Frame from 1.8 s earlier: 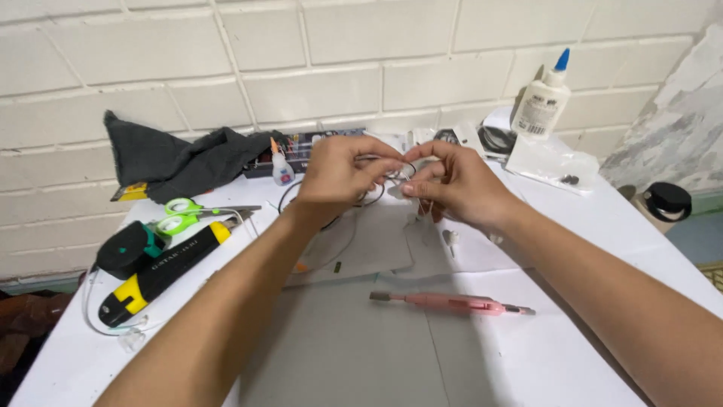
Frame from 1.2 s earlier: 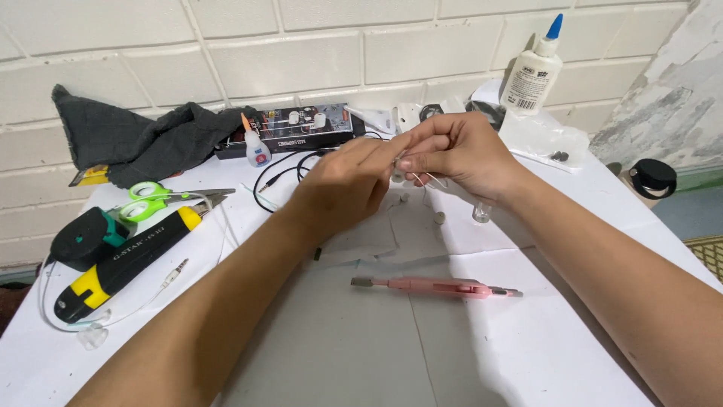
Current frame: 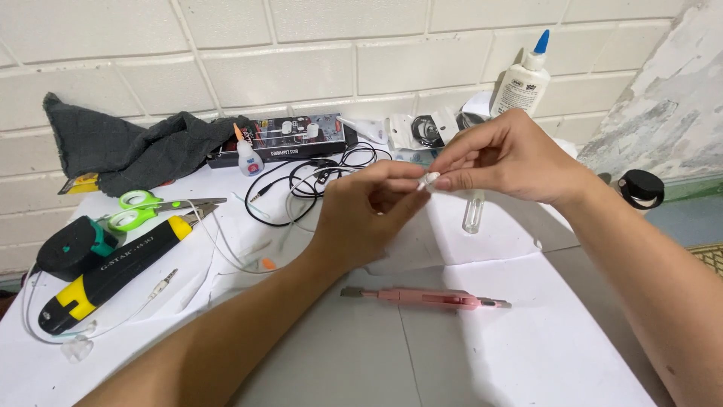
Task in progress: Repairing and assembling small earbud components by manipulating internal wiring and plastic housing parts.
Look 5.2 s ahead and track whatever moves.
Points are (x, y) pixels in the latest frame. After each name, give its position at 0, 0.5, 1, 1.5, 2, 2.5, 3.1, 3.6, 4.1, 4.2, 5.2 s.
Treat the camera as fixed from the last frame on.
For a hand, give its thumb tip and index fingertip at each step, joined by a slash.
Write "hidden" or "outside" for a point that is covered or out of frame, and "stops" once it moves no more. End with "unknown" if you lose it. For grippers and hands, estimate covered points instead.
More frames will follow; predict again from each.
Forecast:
white earbud housing with stem: (425, 183) (412, 184) (410, 179) (374, 158) (399, 174) (405, 178) (401, 178) stops
white earbud front cap: (434, 177) (422, 185) (421, 179) (450, 157) (447, 175) (473, 244) stops
left hand: (428, 194)/(424, 171) (415, 191)/(416, 173) (413, 188)/(410, 172) (382, 165)/(378, 151) (398, 181)/(400, 159) (402, 188)/(402, 169) (401, 178)/(401, 171) (400, 178)/(401, 174) (400, 181)/(400, 173) (401, 185)/(402, 173) (393, 179)/(401, 173)
right hand: (438, 190)/(431, 170) (430, 196)/(423, 179) (433, 187)/(431, 174) (460, 168)/(455, 154) (452, 180)/(438, 172) (434, 193)/(428, 178) (410, 189)/(409, 171) (396, 179)/(408, 173) (405, 178)/(408, 172) (406, 176)/(407, 171) (404, 189)/(415, 185)

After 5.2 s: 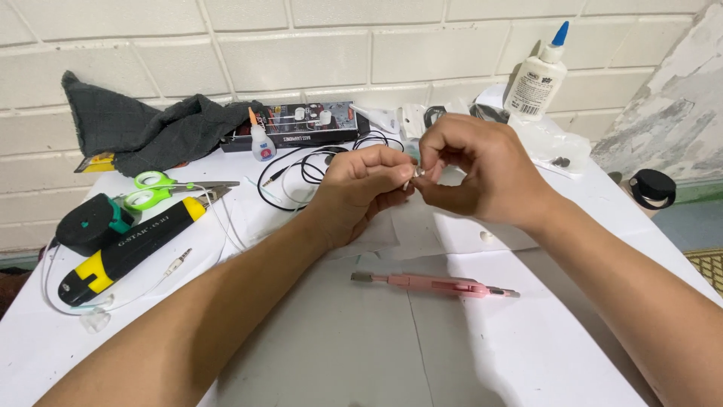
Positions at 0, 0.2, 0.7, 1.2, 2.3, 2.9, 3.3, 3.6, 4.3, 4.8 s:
white earbud housing with stem: (413, 172) (410, 172) (413, 173) (412, 169) (423, 181) (421, 175) (435, 177) (441, 146) (417, 166) (433, 165)
small round earbud speaker driver: (420, 172) (417, 170) (426, 169) (436, 167) hidden (443, 235) stops
left hand: (407, 170)/(415, 164) (407, 171)/(414, 163) (408, 169)/(414, 164) (405, 168)/(418, 158) (412, 182)/(425, 171) (415, 175)/(424, 161) (409, 160)/(397, 116) (378, 131)/(390, 134) (409, 165)/(415, 164) (402, 171)/(404, 152)
right hand: (419, 180)/(430, 175) (421, 174)/(426, 173) (414, 181)/(439, 188) (435, 176)/(443, 161) (447, 224)/(427, 198) (435, 199)/(425, 187) (438, 173)/(433, 185) (448, 155)/(450, 169) (417, 187)/(416, 146) (429, 174)/(436, 153)

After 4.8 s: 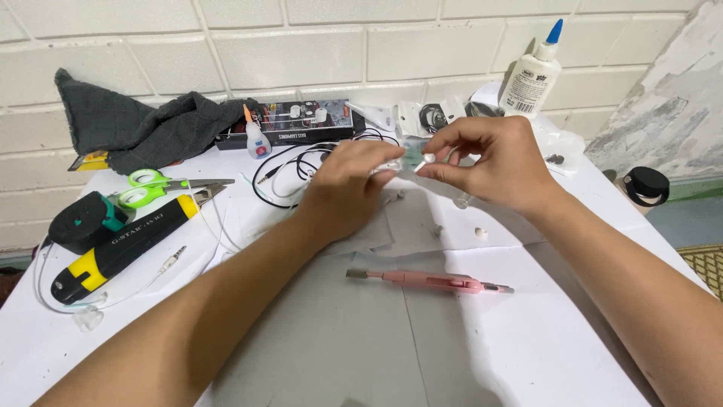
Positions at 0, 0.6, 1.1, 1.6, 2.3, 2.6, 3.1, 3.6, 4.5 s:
white earbud housing with stem: (426, 161) (421, 181) (423, 173) (424, 170) (421, 161) (440, 131) (470, 115) (435, 159) (479, 181)
white earphone cable: (226, 236) (224, 239) (223, 238) (222, 238) (220, 239) (220, 240) (344, 173) (264, 244) (268, 280)
left hand: (396, 167)/(398, 148) (395, 183)/(392, 177) (385, 184)/(394, 177) (393, 175)/(382, 184) (404, 171)/(398, 178) (410, 185)/(400, 143) (372, 191)/(376, 159) (377, 154)/(383, 166) (367, 172)/(386, 168)
right hand: (423, 171)/(429, 149) (423, 185)/(415, 176) (418, 181)/(415, 169) (417, 175)/(415, 163) (413, 171)/(417, 151) (439, 150)/(443, 128) (465, 131)/(470, 112) (444, 170)/(432, 157) (484, 186)/(463, 185)

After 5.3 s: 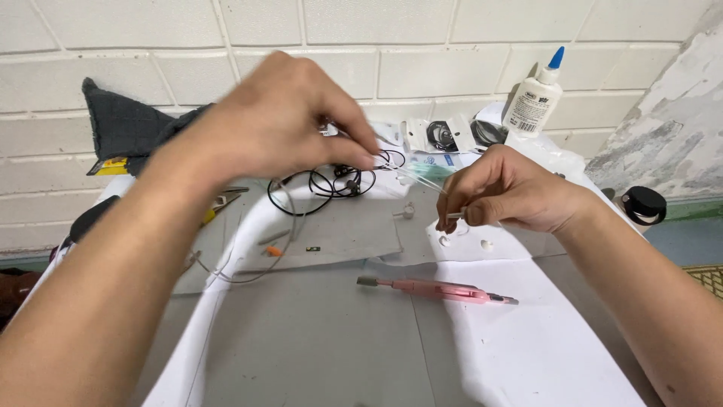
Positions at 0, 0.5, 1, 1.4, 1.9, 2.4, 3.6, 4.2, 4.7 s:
white earbud housing with stem: (455, 215) (452, 217) (473, 206) (471, 203) (457, 198) (459, 187) (469, 194) (475, 186) (479, 186)
white earphone cable: (279, 254) (283, 242) (379, 169) (374, 182) (376, 172) (252, 268) (251, 269) (253, 267) (257, 266)
left hand: (370, 169)/(374, 154) (390, 210)/(406, 145) (419, 183)/(409, 190) (430, 203)/(436, 195) (427, 188)/(434, 187) (396, 179)/(399, 207) (417, 208)/(433, 191) (433, 182)/(434, 181) (445, 187)/(449, 186)
right hand: (465, 220)/(451, 226) (461, 224)/(446, 228) (482, 230)/(465, 207) (474, 224)/(460, 198) (456, 214)/(449, 185) (451, 197)/(460, 160) (457, 211)/(461, 184) (469, 199)/(461, 178) (472, 200)/(467, 181)

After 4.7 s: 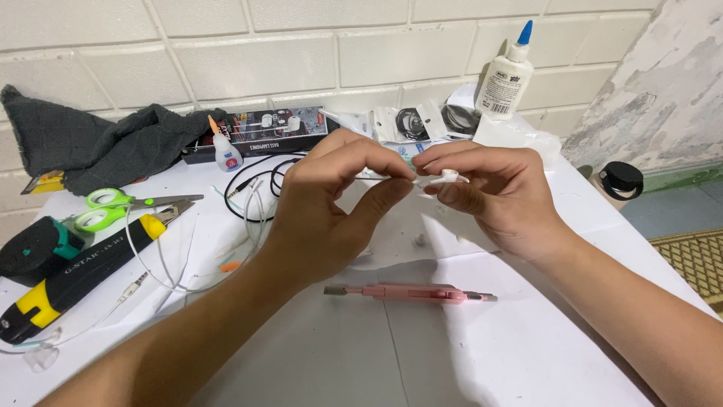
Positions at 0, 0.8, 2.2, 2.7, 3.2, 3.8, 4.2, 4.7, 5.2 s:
white earbud housing with stem: (446, 176) (490, 205) (453, 162) (451, 172) (460, 174) (446, 189) (456, 179) (475, 166) (475, 176)
white earphone cable: (192, 289) (208, 286) (198, 284) (205, 285) (208, 287) (209, 285) (371, 224) (366, 231) (345, 243)
left hand: (406, 181)/(410, 180) (395, 181)/(405, 198) (386, 178)/(391, 192) (407, 189)/(415, 193) (394, 186)/(425, 180) (377, 242)/(417, 151) (365, 250)/(401, 168) (373, 196)/(392, 182) (364, 176)/(359, 150)
right hand: (439, 192)/(433, 172) (506, 219)/(464, 212) (448, 174)/(441, 157) (447, 187)/(436, 170) (457, 187)/(442, 174) (443, 202)/(424, 191) (460, 191)/(438, 181) (484, 174)/(458, 164) (482, 188)/(454, 178)

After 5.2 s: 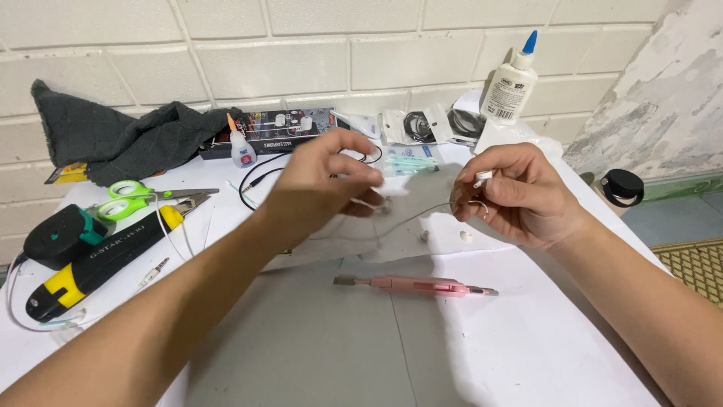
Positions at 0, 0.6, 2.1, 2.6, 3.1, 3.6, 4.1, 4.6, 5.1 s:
white earbud housing with stem: (482, 177) (480, 179) (459, 158) (450, 168) (466, 185) (471, 181) (468, 186) stops
white earphone cable: (356, 239) (315, 215) (359, 155) (353, 166) (367, 173) (378, 174) (392, 179) (401, 181) (393, 181)
left hand: (377, 175)/(372, 150) (326, 137)/(319, 120) (394, 166)/(396, 160) (399, 173)/(402, 167) (411, 184)/(428, 178) (423, 199)/(428, 190) (446, 195)/(418, 177) (447, 192)/(417, 176) (447, 187)/(413, 177)
right hand: (488, 189)/(462, 179) (485, 190)/(459, 179) (451, 165)/(449, 153) (442, 180)/(439, 162) (459, 204)/(449, 183) (469, 197)/(453, 180) (477, 199)/(449, 184) stops

